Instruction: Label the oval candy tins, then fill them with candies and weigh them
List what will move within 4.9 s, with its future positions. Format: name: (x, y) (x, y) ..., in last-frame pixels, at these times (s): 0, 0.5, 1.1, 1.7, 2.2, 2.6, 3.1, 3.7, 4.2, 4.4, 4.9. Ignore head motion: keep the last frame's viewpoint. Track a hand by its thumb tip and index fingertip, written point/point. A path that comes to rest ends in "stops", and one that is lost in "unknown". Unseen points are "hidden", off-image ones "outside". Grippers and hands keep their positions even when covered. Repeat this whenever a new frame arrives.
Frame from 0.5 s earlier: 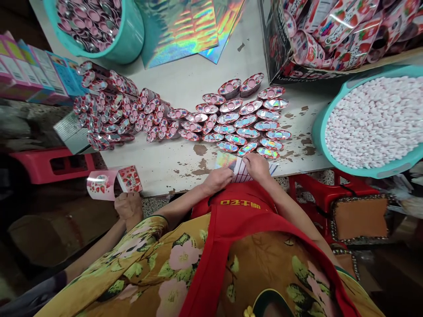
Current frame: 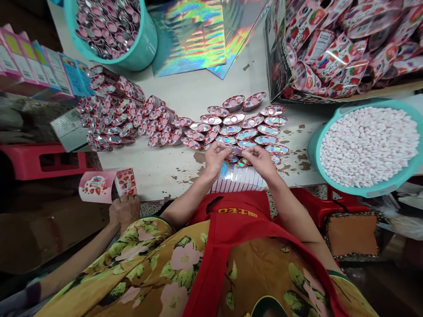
holographic label: (236, 151) (253, 118) (253, 121) (253, 121) (253, 121) (253, 121) (253, 121) hidden hidden hidden hidden
holographic label: hidden hidden hidden hidden (227, 168) (231, 168) (259, 142) (274, 111) (273, 110) (273, 113) (273, 107)
left hand: (233, 146)/(226, 149) (242, 123)/(243, 127) (226, 142)/(220, 147) (217, 176)/(213, 176) (228, 179)/(234, 175) (226, 172)/(221, 173) (251, 138)/(248, 141) (263, 110)/(263, 113) (262, 108)/(260, 106) (266, 108)/(267, 105) (231, 160)/(230, 159)
right hand: (243, 150)/(244, 154) (263, 119)/(262, 121) (254, 136)/(254, 136) (236, 172)/(236, 171) (239, 171)/(238, 173) (242, 164)/(238, 164) (266, 143)/(268, 148) (282, 112)/(283, 113) (285, 112)/(285, 111) (283, 114)/(279, 110) (284, 120)/(283, 115)

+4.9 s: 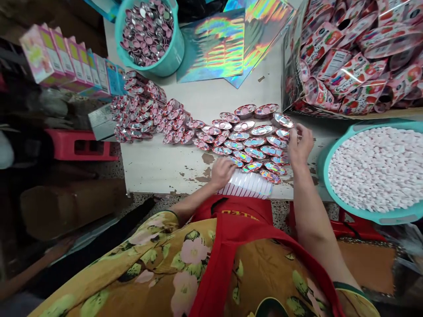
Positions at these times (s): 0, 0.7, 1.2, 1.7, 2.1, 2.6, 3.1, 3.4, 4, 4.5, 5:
holographic label sheet with white backing: (246, 184) (236, 188) (284, 147) (344, 54) (321, 71) stops
pink oval tin: hidden hidden hidden hidden hidden hidden hidden hidden (130, 98) (149, 141) (160, 128)
left hand: (236, 165)/(235, 163) (221, 183)/(220, 180) (211, 158)/(198, 142) (266, 144)/(265, 132) (271, 143)/(270, 128) (149, 132)/(148, 129) (161, 108)/(159, 107) (159, 108)/(163, 109) (139, 95)/(139, 94) (148, 139)/(149, 140) (156, 129)/(157, 122)
right hand: (292, 132)/(292, 127) (247, 193)/(247, 188) (340, 141)/(341, 147) (354, 134)/(406, 110) (270, 178)/(299, 158) (191, 121)/(190, 111) (145, 86)/(150, 85) (157, 91)/(170, 95) (157, 110)/(158, 111) (157, 112)/(160, 112) (164, 111)/(167, 113)

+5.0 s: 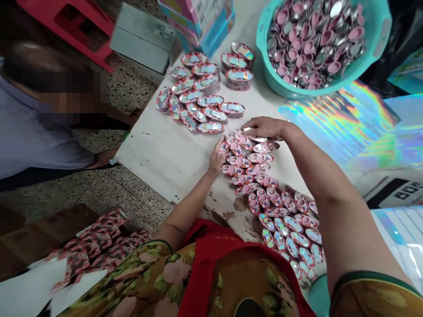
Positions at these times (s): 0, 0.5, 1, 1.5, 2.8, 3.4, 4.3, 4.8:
bunch of labeled oval tins: (288, 242) (288, 242) (288, 242) (277, 237) (236, 215) (186, 161) (181, 153) (181, 153)
bunch of labeled oval tins: (309, 236) (309, 236) (309, 236) (309, 236) (309, 236) (309, 236) (309, 240) (266, 242)
bunch of pink oval tins: (248, 163) (283, 180) (286, 184) stops
pink oval tin: (223, 150) (272, 158) (277, 157) stops
left hand: (222, 154)/(223, 135) (275, 162)/(282, 145) (241, 214)/(245, 198) (262, 254)/(278, 234) (235, 247)/(245, 237) (189, 191)/(197, 184) (298, 261)/(318, 250) (256, 258)/(274, 254)
right hand: (243, 134)/(240, 133) (301, 153)/(297, 154) (324, 285)/(331, 274) (274, 272)/(311, 271) (247, 244)/(260, 223) (190, 188)/(207, 171) (331, 259)/(331, 241) (287, 258)/(289, 243)

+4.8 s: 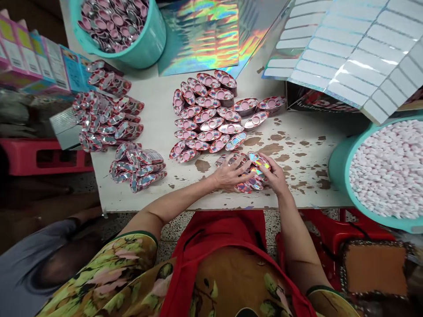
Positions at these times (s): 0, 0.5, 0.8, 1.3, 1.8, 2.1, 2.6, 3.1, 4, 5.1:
bunch of labeled oval tins: (247, 173) (189, 184) (171, 176) (156, 162) (152, 161) stops
bunch of pink oval tins: (208, 113) (208, 113) (208, 113) (208, 113) (208, 113) (208, 113) (208, 113) (215, 116) (227, 140) (234, 143)
labeled oval tin: (235, 141) (235, 141) (235, 141) (235, 141) (236, 141) (224, 167) (144, 179) hidden hidden (162, 181)
left hand: (245, 192)/(255, 174) (183, 202)/(190, 189) (163, 189)/(168, 176) (171, 205)/(167, 189) (184, 186)/(182, 177) (223, 171)/(222, 157) (169, 168)/(164, 157) (200, 65)/(212, 66) (169, 141)/(172, 132) (220, 192)/(207, 165)
right hand: (260, 166)/(259, 154) (190, 181)/(191, 170) (162, 177)/(171, 160) (148, 165)/(159, 146) (226, 148)/(237, 133) (213, 177)/(230, 158) (217, 98)/(221, 86) (225, 82)/(225, 83) (283, 117)/(290, 112) (229, 191)/(243, 176)

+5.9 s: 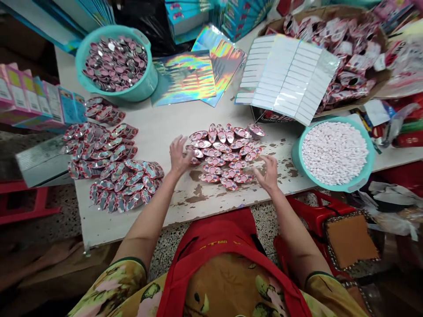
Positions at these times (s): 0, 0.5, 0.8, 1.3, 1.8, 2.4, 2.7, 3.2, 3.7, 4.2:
holographic label sheet with white backing: (288, 76) (288, 76) (288, 76) (289, 68) (250, 205) (235, 227) (232, 221) (225, 206) (222, 204) (226, 201)
left hand: (197, 154)/(192, 141) (221, 129)/(217, 125) (238, 96)/(228, 100) (286, 41)/(264, 54) (281, 302)/(279, 240) (223, 234)/(225, 223) (213, 218)/(215, 213) (204, 210)/(206, 203) (199, 204)/(199, 199) (208, 207)/(208, 191)
right hand: (251, 166)/(257, 155) (252, 138)/(253, 131) (261, 144)/(263, 132) (337, 148)/(345, 131) (290, 256)/(283, 240) (237, 228)/(235, 225) (223, 223)/(224, 214) (214, 210)/(215, 203) (212, 206)/(212, 201) (223, 196)/(226, 192)

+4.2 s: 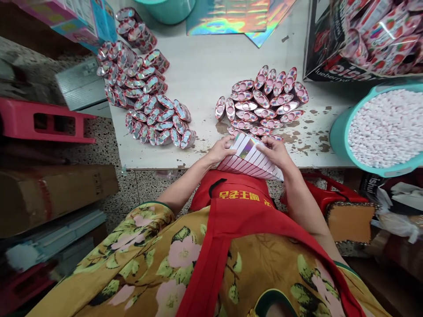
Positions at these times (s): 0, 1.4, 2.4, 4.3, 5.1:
holographic label sheet with white backing: (250, 158) (255, 152) (254, 152) (273, 197) (238, 161)
left hand: (239, 153)/(239, 140) (260, 137)/(263, 136) (253, 146)/(253, 136) (285, 202)/(286, 199) (243, 153)/(244, 152)
right hand: (256, 147)/(258, 146) (272, 141)/(272, 141) (265, 147)/(267, 152) unknown

